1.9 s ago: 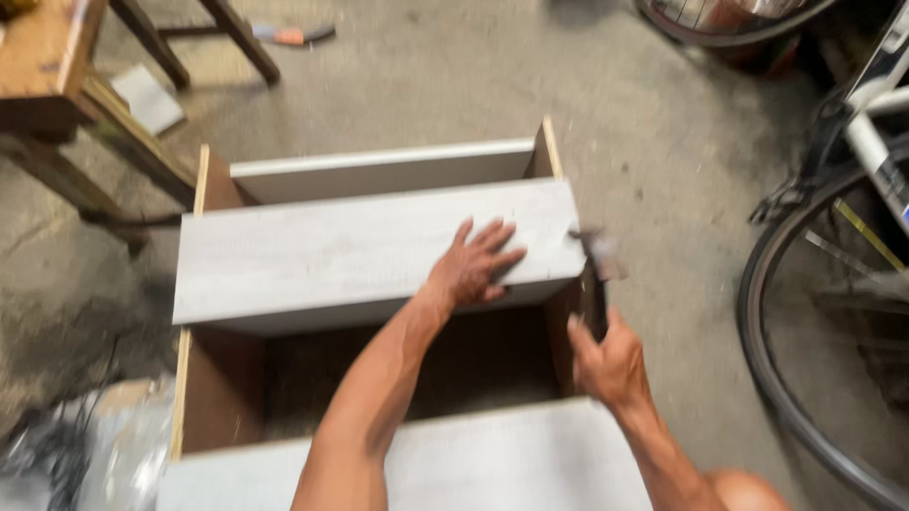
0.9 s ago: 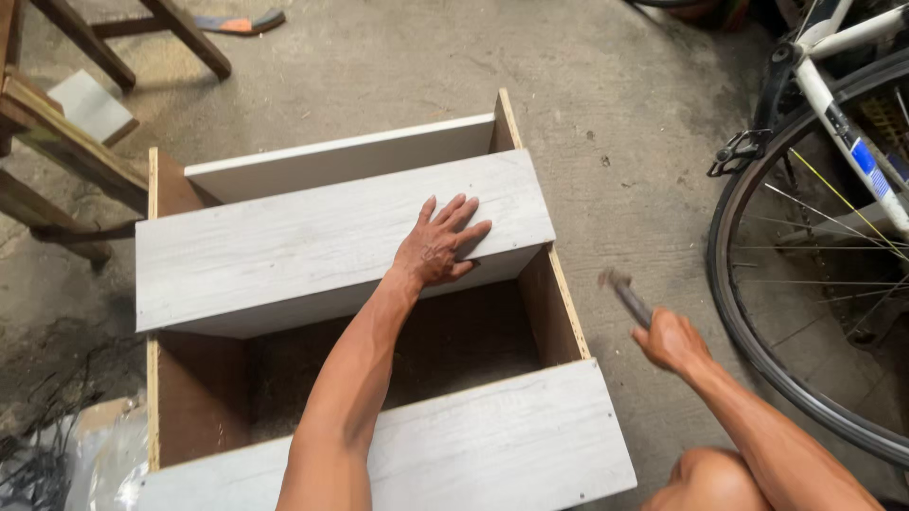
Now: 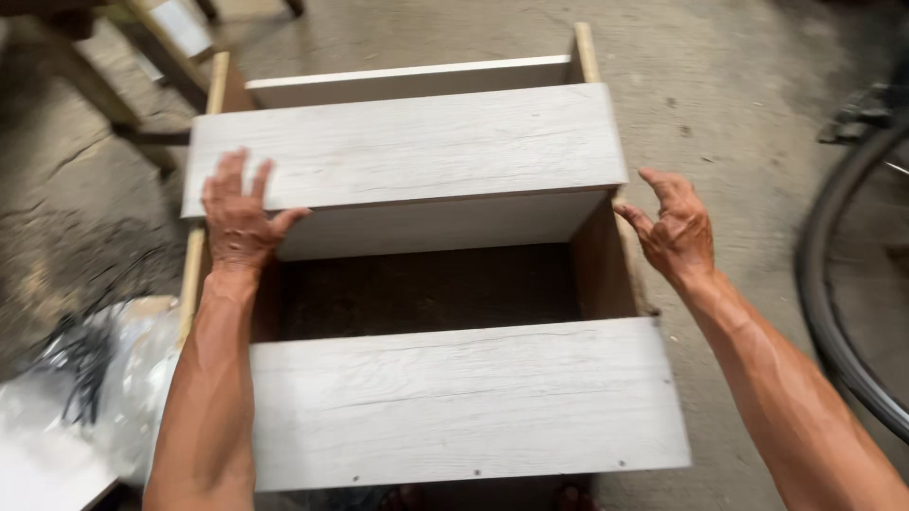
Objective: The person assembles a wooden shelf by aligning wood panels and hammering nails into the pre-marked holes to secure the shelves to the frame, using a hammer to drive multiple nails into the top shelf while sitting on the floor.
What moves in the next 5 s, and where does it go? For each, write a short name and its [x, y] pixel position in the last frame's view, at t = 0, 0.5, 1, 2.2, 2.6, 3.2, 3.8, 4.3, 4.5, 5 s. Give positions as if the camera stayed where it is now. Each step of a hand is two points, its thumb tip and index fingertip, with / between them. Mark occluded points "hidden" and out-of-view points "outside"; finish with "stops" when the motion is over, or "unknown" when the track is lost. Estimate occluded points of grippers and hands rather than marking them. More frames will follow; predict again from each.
claw hammer: [655, 315] [655, 315] [655, 315] [655, 315] [655, 315] [655, 315] [655, 315] [655, 315] [655, 315] [680, 358]
white wood-grain panel: [405, 150] [431, 144] [434, 147] hidden hidden [439, 143] [433, 149] [450, 149] [436, 140] [436, 140]
left hand: [309, 223]/[280, 172] [226, 204]/[211, 181] [230, 209]/[217, 176] [229, 255]/[209, 239] outside [356, 469]/[357, 458] [436, 510]/[441, 499] outside unknown
right hand: [624, 208]/[646, 175] [618, 190]/[626, 172] [625, 197]/[636, 175] unknown

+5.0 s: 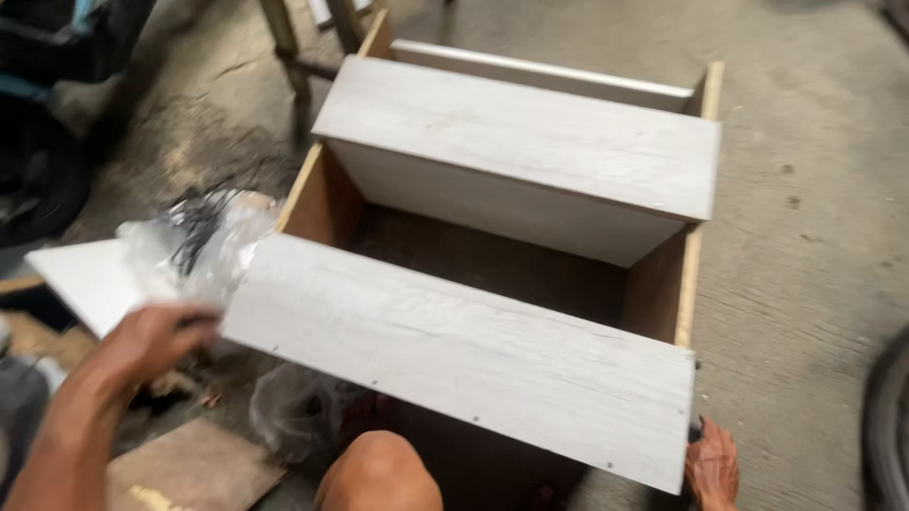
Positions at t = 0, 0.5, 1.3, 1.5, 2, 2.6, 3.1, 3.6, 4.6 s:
claw hammer: [696, 412] [603, 329] [316, 74] [298, 73] [302, 96] [264, 55] [323, 94] [320, 125] [358, 175]
white wood-grain panel: [518, 136] [518, 136] [518, 136] [518, 136] [518, 136] [518, 136] [518, 136] [516, 143] [486, 132]
metal nail: hidden [362, 129] [343, 112] [340, 112] [345, 116] [350, 133] [343, 130] stops
left hand: [214, 340]/[222, 328] [374, 130]/[381, 133] [375, 118]/[384, 118] [376, 123]/[385, 120] [383, 128]/[382, 131] [384, 135]/[386, 134] [361, 160]/[355, 120] [360, 166]/[362, 134] [375, 154]/[373, 127]
right hand: [680, 427]/[714, 415] [734, 415]/[760, 410] [416, 151]/[427, 148] [385, 139]/[400, 141] [376, 146]/[398, 155] [370, 127]/[387, 129] [406, 159]/[426, 161] [403, 178]/[425, 176] [431, 214]/[444, 202]

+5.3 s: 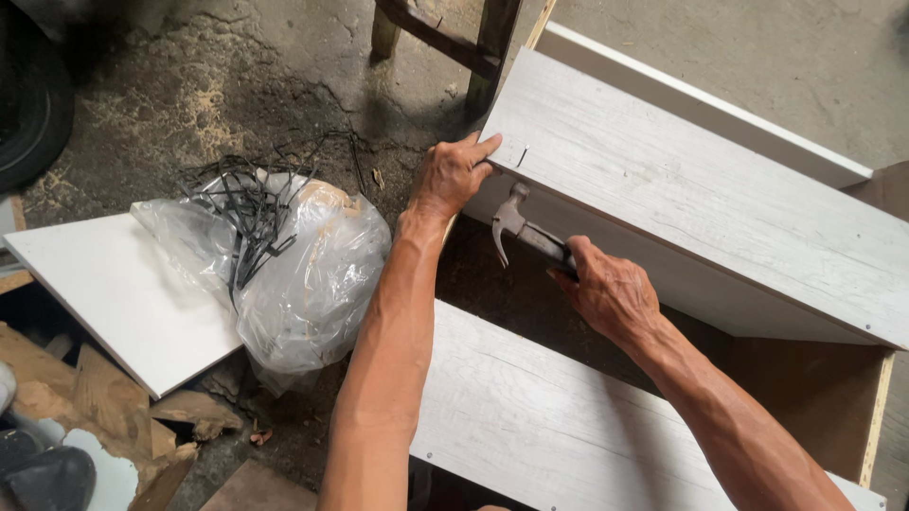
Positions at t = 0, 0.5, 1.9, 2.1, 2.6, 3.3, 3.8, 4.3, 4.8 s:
claw hammer: [541, 241] [599, 213] [598, 173] [569, 183] [604, 158] [560, 180] [588, 159] [689, 55] [782, 42]
right hand: [553, 272]/[576, 260] [604, 257]/[619, 244] [593, 217]/[606, 213] [576, 216]/[588, 214] [605, 190]/[615, 194] [573, 212]/[581, 212] [597, 189]/[600, 208] [644, 162]/[634, 178] [651, 159]/[639, 158]

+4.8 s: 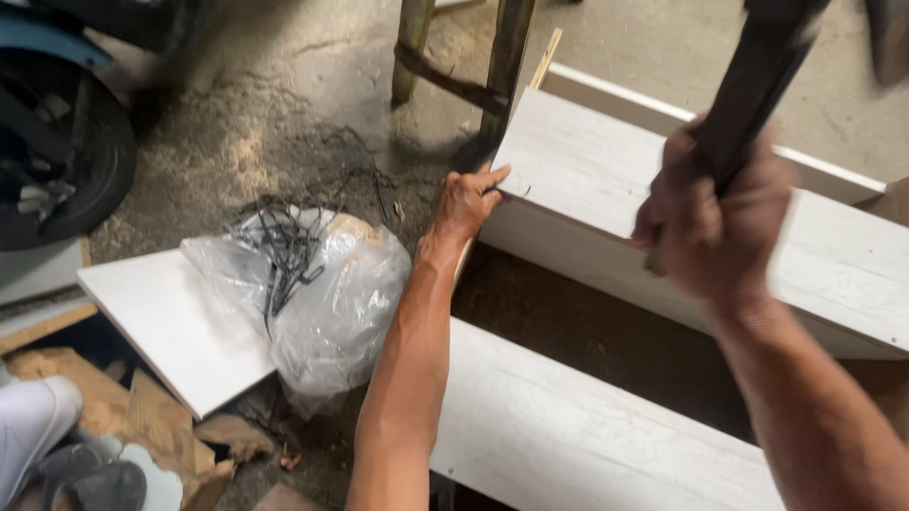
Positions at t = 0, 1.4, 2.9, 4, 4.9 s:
claw hammer: [753, 82] [583, 207] [724, 275] [786, 408] [894, 399]
left hand: [499, 199]/[506, 170] [498, 202]/[508, 171] [499, 212]/[517, 190] [622, 320]/[636, 291] [658, 318]/[709, 280]
right hand: [648, 185]/[638, 184] [585, 234]/[602, 258] [705, 315]/[709, 341] [781, 442]/[798, 446] [891, 404]/[897, 435]

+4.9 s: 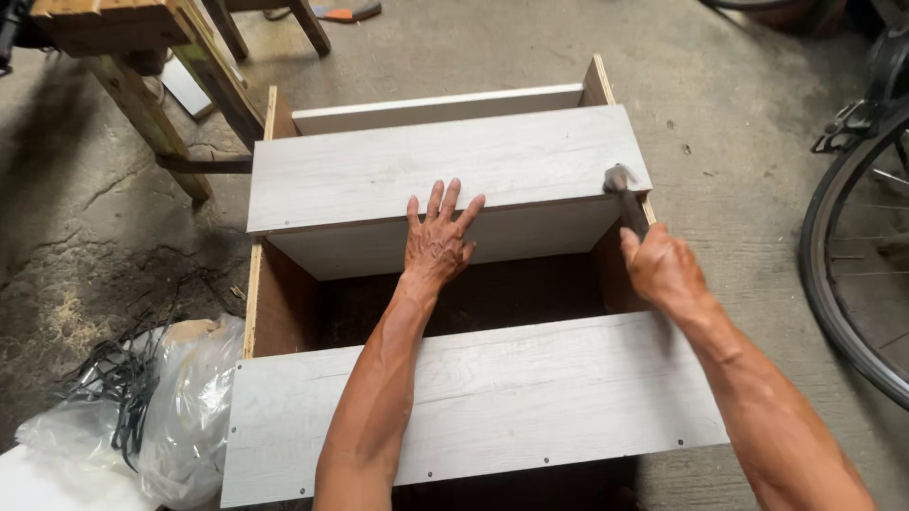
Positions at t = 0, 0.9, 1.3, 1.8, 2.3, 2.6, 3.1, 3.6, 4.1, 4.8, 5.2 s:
claw hammer: [632, 212] [638, 245] [593, 279] [594, 269] [598, 247] [585, 257] [592, 280] [592, 282] [596, 285] [596, 285] [599, 275]
left hand: [472, 247]/[482, 197] [468, 235]/[478, 200] [463, 219]/[459, 199] [358, 255]/[358, 241] outside [325, 505]/[323, 508] [341, 507]/[343, 508] [351, 502]/outside [504, 195]/[502, 186] [505, 194]/[503, 196] [506, 192]/[504, 194]
right hand: [627, 216]/[652, 236] [625, 268]/[636, 272] [593, 308]/[616, 319] [593, 293]/[617, 301] [603, 280]/[628, 283] [588, 288]/[617, 297] [594, 304]/[617, 315] [593, 306]/[618, 320] [595, 311]/[619, 327] [594, 307]/[614, 324] [597, 301]/[613, 317]

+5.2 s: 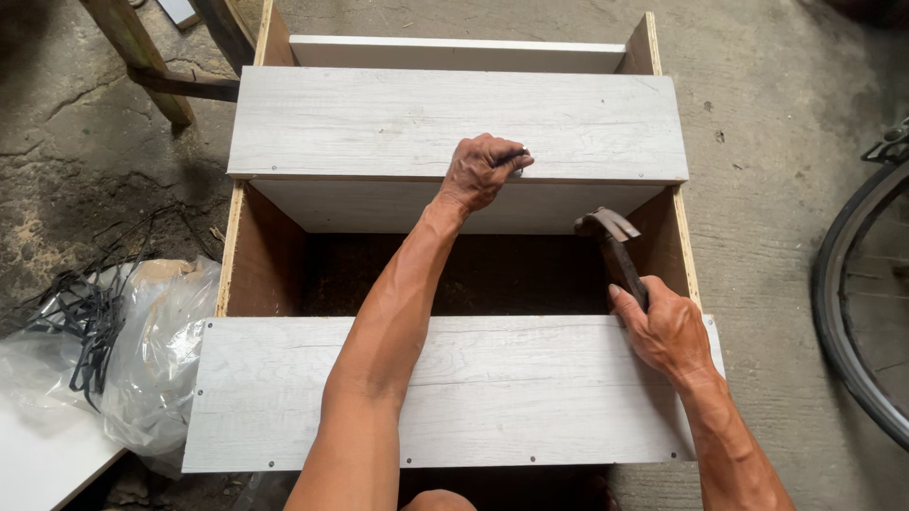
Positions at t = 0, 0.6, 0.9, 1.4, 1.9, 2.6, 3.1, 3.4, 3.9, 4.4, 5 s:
claw hammer: [622, 261] [611, 160] [596, 147] [600, 137] [573, 169] [655, 100] [569, 182] [822, 93] [718, 130] [565, 202] [675, 108]
left hand: [533, 157]/[529, 159] [535, 162]/[525, 173] [534, 166]/[527, 169] [533, 168]/[527, 167] [529, 180]/[526, 171] [500, 228]/[507, 130] [495, 227]/[507, 127] [495, 222]/[508, 126] [495, 223]/[509, 128] stops
right hand: [616, 289]/[630, 308] [598, 195]/[604, 218] [584, 189]/[595, 213] [577, 186]/[590, 202] [574, 200]/[589, 220] [596, 168]/[607, 181] [575, 211]/[593, 216] [691, 154]/[673, 181] [597, 200]/[605, 205] [572, 216]/[586, 235] [653, 182]/[644, 210]

